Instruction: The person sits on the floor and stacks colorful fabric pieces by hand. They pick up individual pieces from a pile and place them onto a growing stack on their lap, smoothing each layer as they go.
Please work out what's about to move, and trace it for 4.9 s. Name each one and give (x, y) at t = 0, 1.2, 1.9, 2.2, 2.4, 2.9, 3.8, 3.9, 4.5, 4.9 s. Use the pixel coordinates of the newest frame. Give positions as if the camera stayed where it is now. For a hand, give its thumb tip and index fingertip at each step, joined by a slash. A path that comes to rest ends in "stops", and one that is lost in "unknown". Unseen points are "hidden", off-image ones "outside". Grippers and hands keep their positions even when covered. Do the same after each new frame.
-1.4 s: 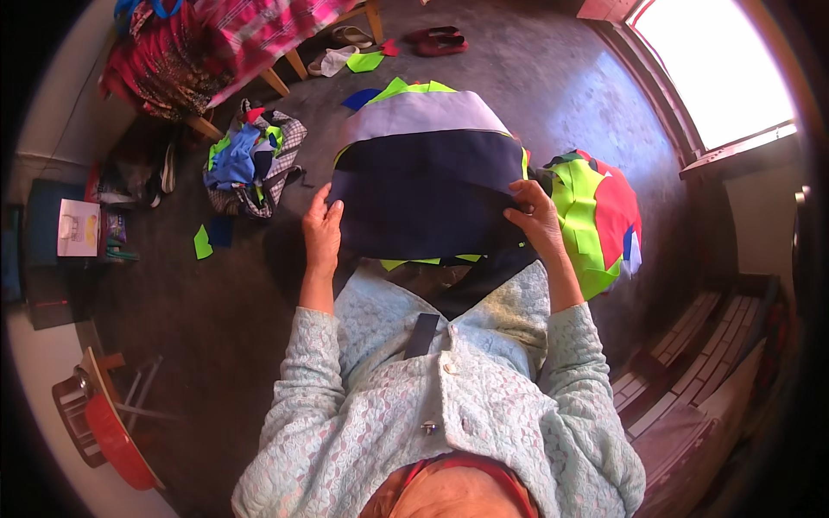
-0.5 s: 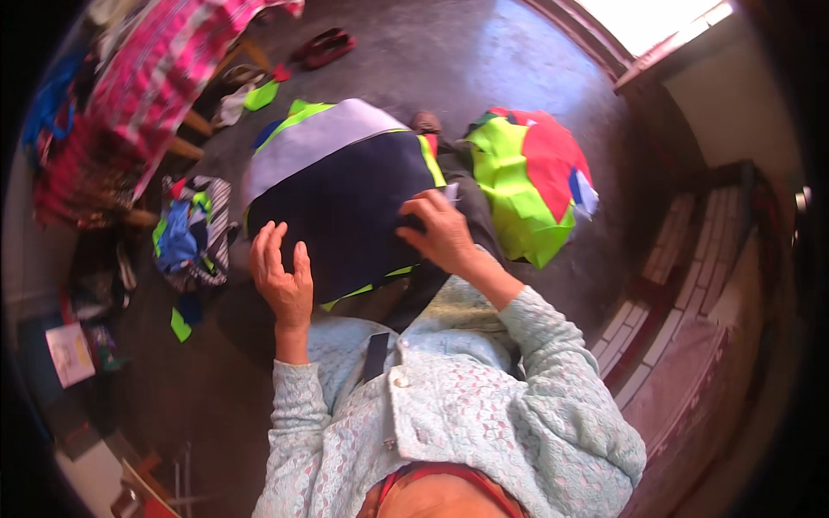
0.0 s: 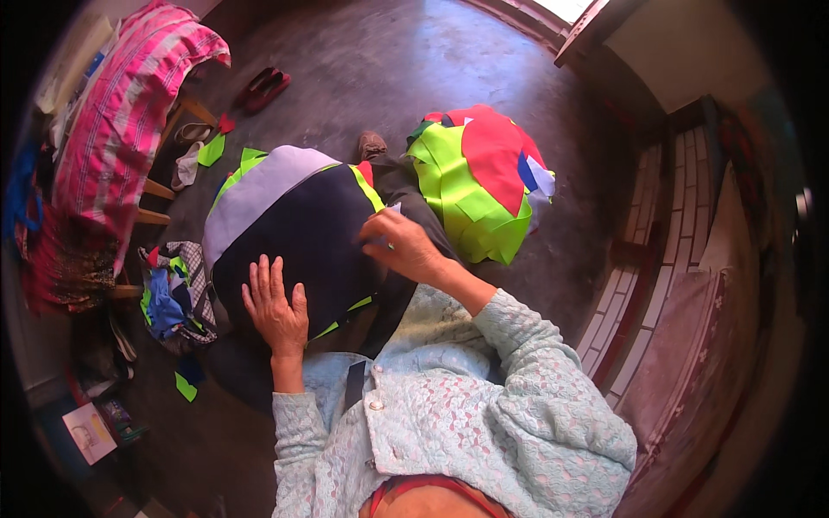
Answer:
curved red fabric piece: (495, 155) (523, 127) (265, 108) (296, 184) stops
right hand: (370, 249)/(367, 235) (553, 123)/(549, 128) (323, 72)/(297, 71) (340, 168)/(334, 162) (338, 174)/(336, 157) (343, 180)/(344, 147) (290, 239)/(281, 202) (290, 239)/(281, 202) (390, 212)/(383, 187) (522, 211)/(542, 200)

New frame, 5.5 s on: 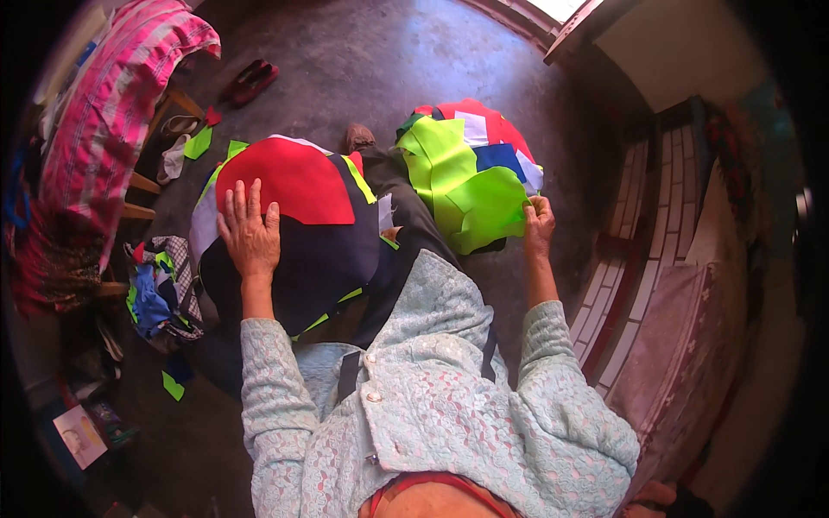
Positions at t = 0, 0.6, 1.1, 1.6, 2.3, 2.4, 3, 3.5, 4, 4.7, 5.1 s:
neon green fabric piece: (492, 207) (383, 258) (289, 277) (241, 219) (228, 225) (226, 227) (219, 224) stops
neon green fabric piece: hidden hidden (474, 211) (474, 211) (474, 211) (474, 211) (474, 211) (474, 211) (476, 209) (392, 176) (242, 308)
left hand: (274, 205)/(255, 181) (403, 282)/(370, 208) (289, 217)/(303, 205) (220, 233)/(216, 220) (199, 239)/(185, 226) (195, 240)/(181, 230) (255, 218)/(230, 196) (252, 219)/(227, 198) (254, 219)/(229, 196) (249, 212)/(219, 194) (206, 290)/(235, 260)
right hand: (525, 204)/(526, 203) (419, 241)/(417, 225) (408, 210)/(408, 188) (406, 241)/(402, 216) (407, 241)/(401, 218) (404, 241)/(399, 217) (399, 245)/(397, 220) (471, 205)/(482, 193) (461, 200)/(473, 197) (448, 136)/(440, 121) (299, 277)/(278, 257)

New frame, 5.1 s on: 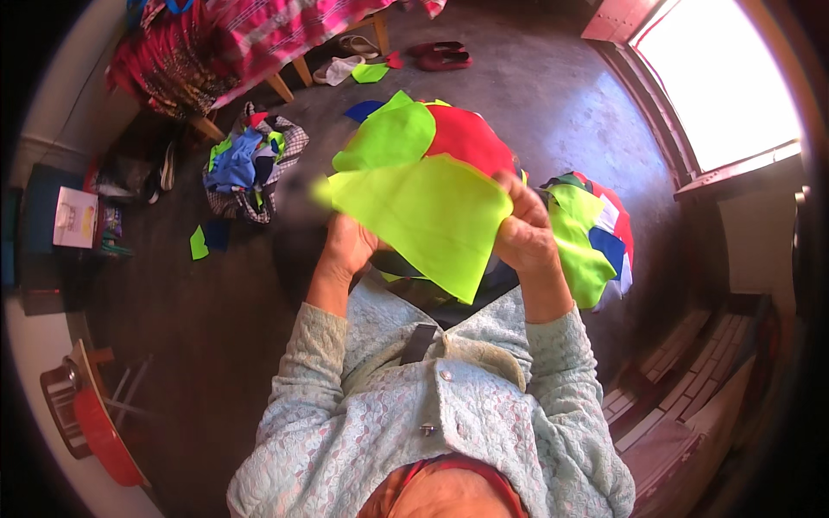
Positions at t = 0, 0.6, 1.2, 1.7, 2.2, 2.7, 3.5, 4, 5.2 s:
neon green fabric piece: (421, 218) (408, 236) (405, 235) (352, 216) stops
neon green fabric piece: (583, 269) (583, 269) (583, 269) (583, 269) (567, 281) (580, 278) (543, 205) (458, 220) (470, 215)
left hand: (346, 184)/(383, 181) (372, 225)/(364, 202) (353, 192)/(325, 168) (399, 203)/(379, 172) (411, 204)/(390, 169) (420, 208)/(402, 172) (434, 208)/(413, 173) (415, 223)/(418, 172) (419, 207)/(416, 181)
right hand: (512, 226)/(493, 203) (457, 248)/(458, 235) (451, 257)/(453, 228) (530, 249)/(535, 236) (604, 279)/(611, 282) (624, 275)/(622, 277) (572, 193)/(579, 180) (473, 180)/(478, 172) (432, 232)/(448, 186)

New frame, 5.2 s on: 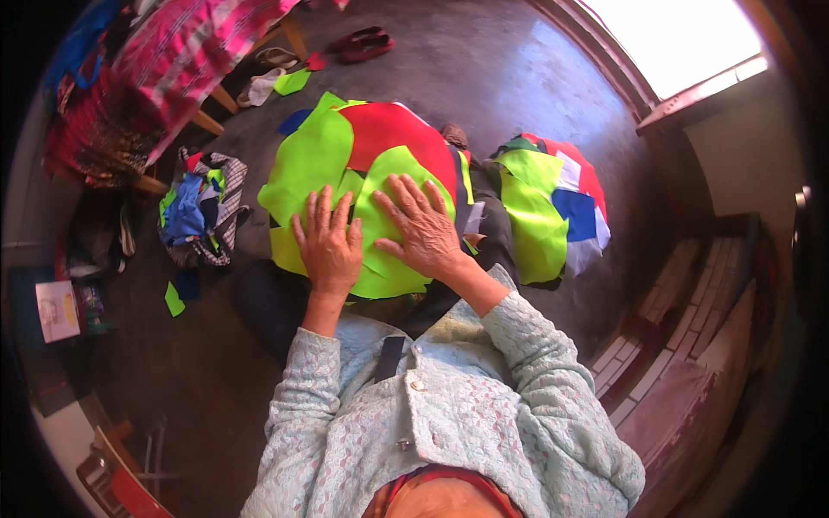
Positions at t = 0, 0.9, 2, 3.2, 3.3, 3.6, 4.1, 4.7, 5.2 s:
neon green fabric piece: (539, 233) (531, 234) (580, 225) (366, 177) stops
neon green fabric piece: hidden hidden (534, 206) (534, 206) (534, 206) (534, 206) (534, 206) (529, 211) (570, 217)
right hand: (375, 244)/(379, 191) (546, 237)/(562, 238) (597, 198)/(612, 180) (470, 155)/(478, 123) (483, 160)/(490, 130) (525, 230)/(527, 212) (553, 231)/(560, 220) (550, 218)/(558, 217) (601, 187)/(602, 187)

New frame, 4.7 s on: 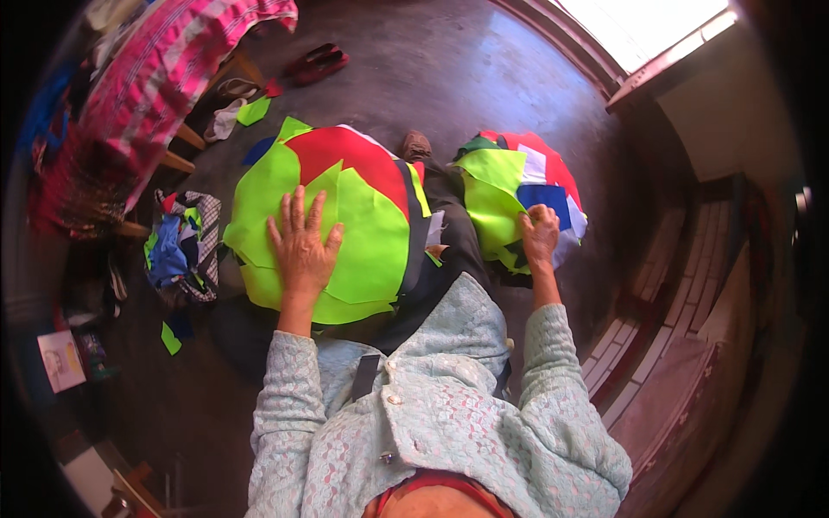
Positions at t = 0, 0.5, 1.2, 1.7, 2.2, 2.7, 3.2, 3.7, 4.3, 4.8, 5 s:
neon green fabric piece: (495, 214) (530, 218) (366, 206) (372, 226) stops
neon green fabric piece: (495, 168) (495, 168) (495, 168) (495, 168) (495, 168) (495, 168) (488, 164) (510, 158) (335, 146) (331, 161) (331, 161)
left hand: (338, 227)/(321, 193) (346, 224)/(325, 191) (340, 226)/(328, 191) (318, 220)/(309, 193) (328, 223)/(316, 192) (326, 224)/(315, 192) (325, 226)/(313, 194) (327, 226)/(314, 195) (338, 220)/(322, 191) (335, 221)/(300, 187) (328, 222)/(303, 192)
right hand: (522, 216)/(530, 213) (566, 179)/(567, 179) (358, 230)/(350, 218) (344, 250)/(338, 208) (338, 257)/(339, 208) (480, 190)/(489, 168) (474, 179)/(487, 157) (521, 152)/(510, 146) (350, 185)/(338, 159) (336, 207)/(325, 170) (342, 209)/(334, 175)

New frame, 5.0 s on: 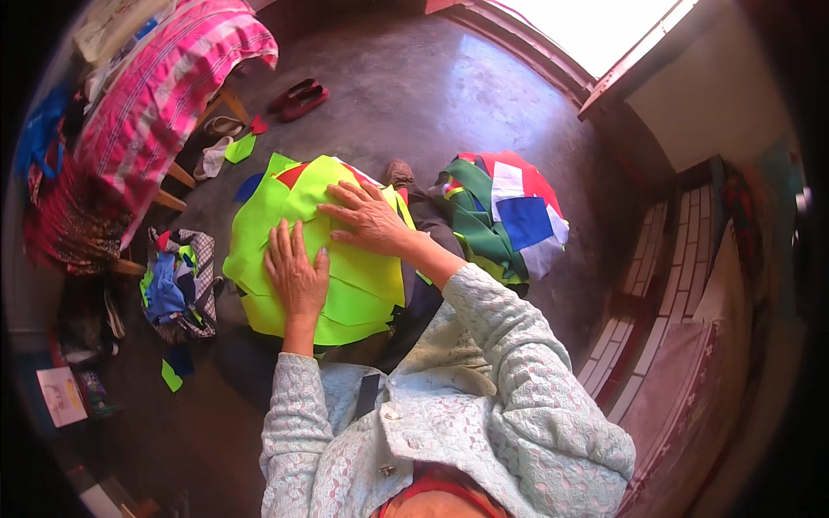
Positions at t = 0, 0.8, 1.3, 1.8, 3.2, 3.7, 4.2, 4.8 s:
left hand: (323, 251)/(297, 223) outside/(476, 497) unknown
right hand: (335, 238)/(325, 206) (420, 252)/(418, 240) (422, 248)/(418, 240) (429, 245)/(422, 238) (427, 246)/(421, 239) stops

